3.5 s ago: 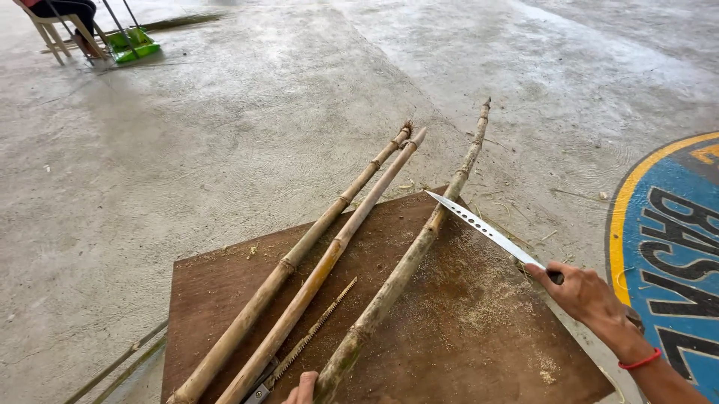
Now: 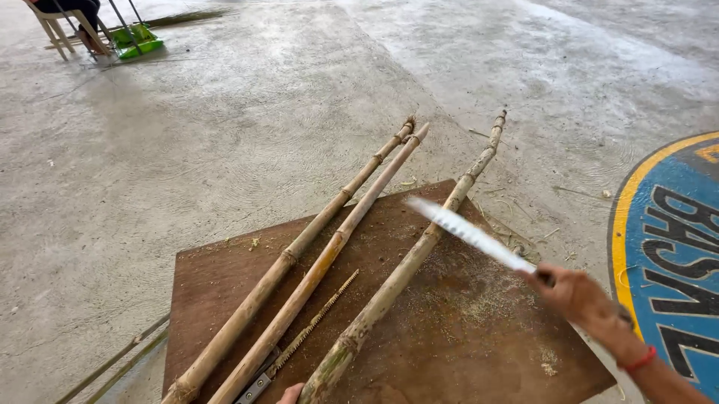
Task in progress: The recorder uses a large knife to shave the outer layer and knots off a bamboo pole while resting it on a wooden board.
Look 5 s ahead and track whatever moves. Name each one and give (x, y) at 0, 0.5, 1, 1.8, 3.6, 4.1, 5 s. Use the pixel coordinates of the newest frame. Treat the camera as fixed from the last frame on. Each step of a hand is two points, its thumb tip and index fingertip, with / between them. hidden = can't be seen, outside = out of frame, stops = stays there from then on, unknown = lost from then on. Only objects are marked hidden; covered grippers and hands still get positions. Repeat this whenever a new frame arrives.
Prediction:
large knife with perforated blade: (497, 250) (486, 261) (466, 280) (450, 300) (467, 300) (448, 308) (456, 296)
right hand: (519, 285)/(529, 286) (509, 304)/(519, 304) (499, 309)/(509, 312) (493, 326)/(505, 327) (503, 330)/(516, 332) (489, 339)/(504, 343) (499, 320)/(510, 319)

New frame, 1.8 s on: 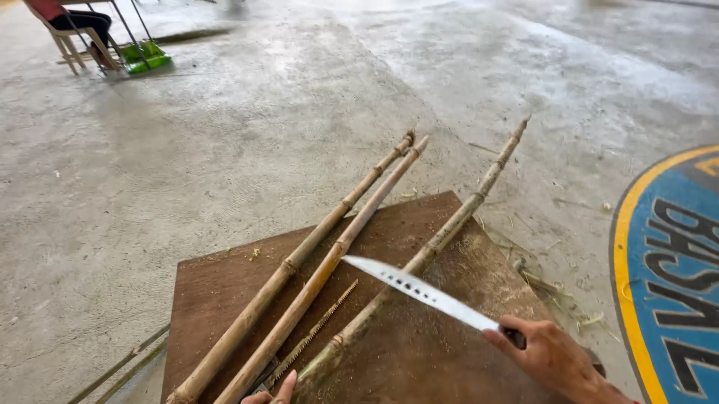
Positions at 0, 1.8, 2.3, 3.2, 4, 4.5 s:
large knife with perforated blade: (453, 306) (469, 306) (450, 314) (458, 302) (495, 261) (458, 311)
left hand: (281, 388)/(283, 374) (280, 394)/(276, 386) (277, 393)/(273, 366) (279, 402)/(279, 374) (277, 400)/(280, 373) (284, 399)/(283, 373)
right hand: (496, 332)/(508, 333) (506, 337)/(519, 338) (491, 345)/(507, 350) (502, 326)/(512, 325) (512, 302)/(531, 319) (506, 339)/(517, 334)

